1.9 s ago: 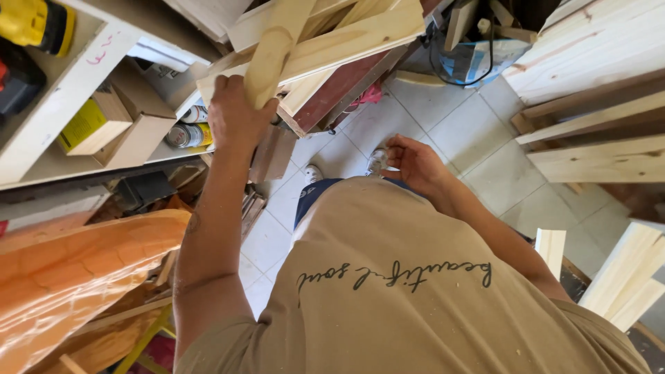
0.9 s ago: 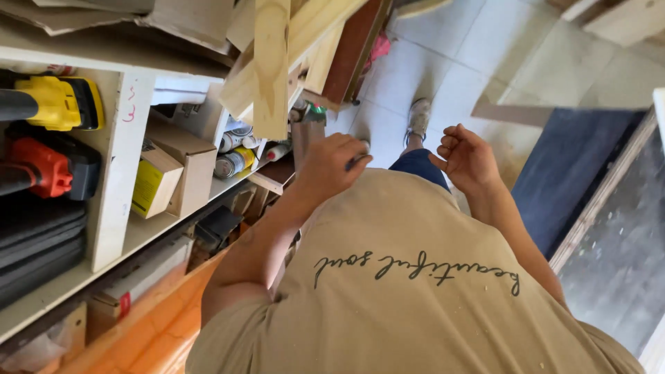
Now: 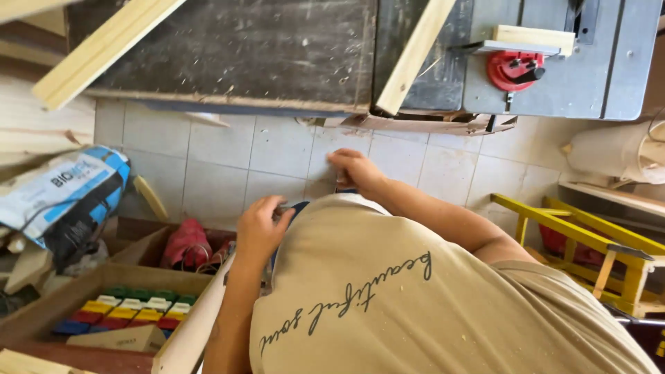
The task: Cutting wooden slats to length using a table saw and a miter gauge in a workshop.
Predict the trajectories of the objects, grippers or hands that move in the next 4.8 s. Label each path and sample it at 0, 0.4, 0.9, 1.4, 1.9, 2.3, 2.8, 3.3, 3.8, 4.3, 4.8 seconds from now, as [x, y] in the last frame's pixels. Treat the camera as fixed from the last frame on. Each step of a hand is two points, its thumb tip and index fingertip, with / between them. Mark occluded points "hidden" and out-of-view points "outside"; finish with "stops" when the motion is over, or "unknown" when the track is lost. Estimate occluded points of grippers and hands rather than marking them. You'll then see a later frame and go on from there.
medium pine slat: [420, 47] [423, 22] [273, 23] [257, 24] [256, 35] stops
short pine block: [534, 39] [534, 39] [534, 39] [534, 39] [539, 34] [532, 44] [541, 40] outside outside stops
knotty pine slat: [112, 42] [112, 42] [112, 42] [112, 42] [112, 42] [112, 42] [112, 42] [112, 42] [112, 42] outside outside
left hand: [291, 210]/[284, 204] [324, 170]/[317, 160] [288, 122]/[259, 100] [244, 86]/[229, 46] [493, 45]/[489, 26] [497, 58]/[491, 35] [508, 36]/[509, 25] outside outside outside outside
right hand: [328, 153]/[329, 160] [378, 111]/[376, 119] [281, 162]/[282, 158] [408, 111]/[408, 114] [517, 83]/[529, 78] [519, 84]/[526, 80] [516, 88]/[525, 85] [453, 83]/[453, 85] [384, 65]/[385, 68] [510, 92]/[517, 95] outside

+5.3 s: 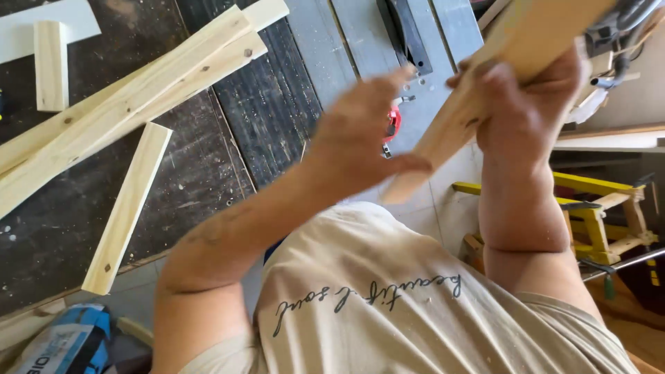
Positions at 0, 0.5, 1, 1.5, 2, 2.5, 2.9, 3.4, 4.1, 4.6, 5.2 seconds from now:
knotty pine slat: [494, 73] [398, 100] [406, 107] [338, 124] [371, 115] [379, 108] [377, 97] [381, 91] [394, 82] [392, 76] [386, 73]
red miter gauge: [392, 123] [392, 123] [392, 123] [381, 127] [380, 128] [377, 128] [373, 117] [374, 113] [373, 111] [371, 105] [369, 102]
left hand: [428, 164]/[403, 67] [309, 155]/[303, 131] [318, 138]/[314, 107] [268, 151]/[267, 121] [308, 147]/[307, 114] [363, 128]/[363, 97] [358, 113]/[367, 85] [356, 108]/[366, 81] [356, 110]/[369, 76] [355, 104]/[367, 72] [353, 103]/[365, 70]
right hand: [483, 63]/[510, 38] [483, 71]/[467, 80] [418, 111]/[422, 111] [400, 134]/[404, 130] [392, 145]/[398, 125] [383, 139]/[393, 114] [379, 129]/[391, 101] [421, 90]/[426, 77] [440, 69]/[440, 40] [435, 64]/[437, 36] [433, 57]/[435, 30]

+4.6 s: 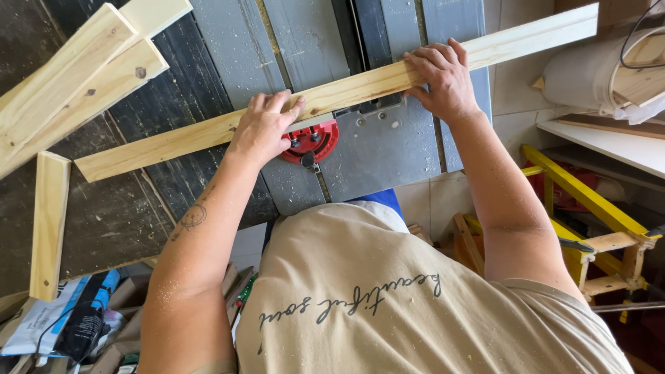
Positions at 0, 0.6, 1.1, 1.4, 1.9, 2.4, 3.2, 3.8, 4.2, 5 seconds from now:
medium pine slat: [49, 225] [49, 225] [49, 225] [49, 225] [49, 225] [49, 225] [49, 225] [69, 195] [84, 297] hidden
knotty pine slat: [348, 91] [338, 89] [333, 84] [331, 79] [207, 104] [226, 150] [222, 174] stops
red miter gauge: [309, 140] [306, 136] [303, 131] [302, 126] [297, 116] [313, 160] [331, 182] stops
medium pine slat: hidden hidden hidden hidden [477, 11] [461, 120] [88, 224] [82, 198] [92, 296] outside
left hand: [285, 140]/[303, 101] [285, 138]/[301, 96] [283, 132]/[298, 89] [281, 126]/[296, 83] [276, 113]/[292, 70] [291, 159]/[303, 126] [94, 293]/[53, 289] [95, 259]/[68, 256] [138, 335]/[122, 337] outside
right hand: [400, 92]/[405, 55] [398, 84]/[403, 47] [396, 76]/[402, 40] [394, 71]/[400, 35] [394, 51]/[404, 10] [415, 128]/[426, 96] [197, 296]/[178, 282] [216, 285]/[203, 271] [218, 282]/[201, 276] [182, 343]/[171, 336]

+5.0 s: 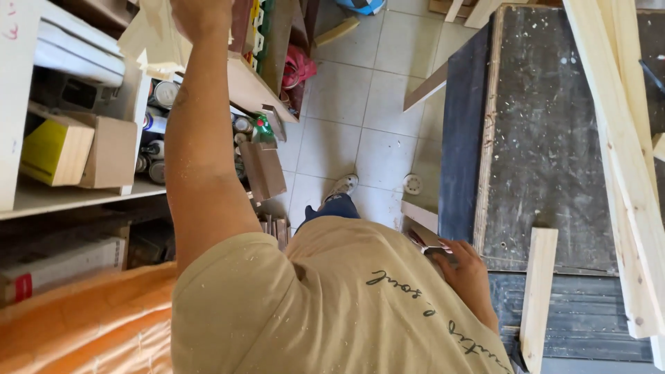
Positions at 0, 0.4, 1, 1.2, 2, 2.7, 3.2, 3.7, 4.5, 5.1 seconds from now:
knotty pine slat: [537, 299] [537, 299] [537, 299] [537, 299] [532, 356] outside outside outside outside outside
medium pine slat: [164, 29] [155, 8] hidden hidden hidden hidden hidden hidden hidden hidden
left hand: [228, 2]/outside outside [391, 157]/[401, 141] [447, 238]/[463, 230] [534, 292]/[565, 300] outside outside outside outside outside
right hand: [434, 255]/[439, 241] [418, 236]/[425, 220] [427, 276]/[441, 271] [448, 327]/[461, 327] outside outside outside outside outside outside

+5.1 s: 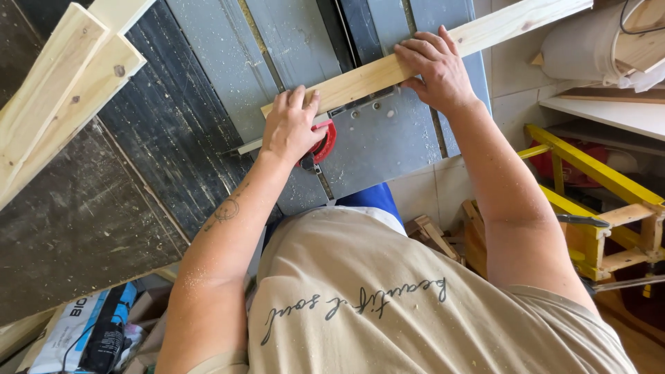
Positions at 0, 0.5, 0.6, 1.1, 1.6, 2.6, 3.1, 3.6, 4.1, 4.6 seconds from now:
knotty pine slat: [426, 56] [426, 49] [425, 45] [420, 35] [414, 17] [317, 194] [101, 242] [87, 245] stops
red miter gauge: [313, 140] [311, 136] [310, 135] [309, 125] [303, 109] [312, 165] [316, 195] stops
short pine block: hidden hidden hidden hidden hidden [287, 187] [327, 153] [318, 155] [312, 148] outside
left hand: [327, 125]/[315, 93] [327, 118]/[312, 86] [327, 117]/[312, 85] [323, 111]/[310, 75] [318, 94]/[303, 55] [275, 253]/[247, 232] [126, 297]/[96, 305] [209, 228]/[193, 221] [287, 156]/[272, 142] outside
right hand: [399, 85]/[395, 47] [395, 78]/[393, 39] [395, 77]/[392, 38] [395, 66]/[390, 23] [393, 47]/[388, 3] [276, 267]/[261, 250] [282, 172]/[274, 157] [274, 169]/[271, 161] [328, 174]/[347, 145] [230, 227]/[226, 217]

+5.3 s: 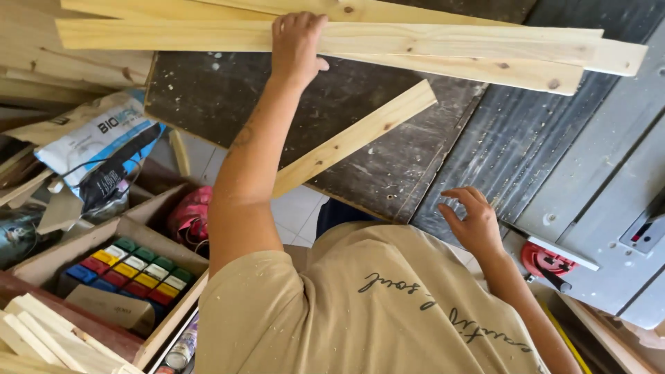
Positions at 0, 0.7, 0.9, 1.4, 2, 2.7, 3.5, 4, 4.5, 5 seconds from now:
red miter gauge: [547, 260] [547, 260] [547, 260] [547, 260] [547, 260] [547, 260] [547, 261] [559, 239] [561, 230] [567, 224]
short pine block: [376, 3] outside outside outside hidden hidden hidden hidden hidden hidden
long pine slat: [332, 38] [381, 137] [427, 107] outside [638, 311] [603, 249] [580, 245] [593, 220] [597, 212] [604, 205]
left hand: [329, 66]/[324, 21] [367, 130]/[392, 117] [451, 207]/[446, 177] outside [593, 277]/[613, 274] [567, 234]/[574, 222] [539, 258]/[578, 227] [553, 230]/[590, 207] [557, 222]/[589, 203] [564, 215]/[597, 197]
right hand: [441, 206]/[443, 195] [514, 250]/[558, 223] [513, 305]/[546, 291] outside outside [664, 296]/outside [626, 279]/[657, 262] [642, 257]/outside [649, 250]/outside [656, 244]/outside

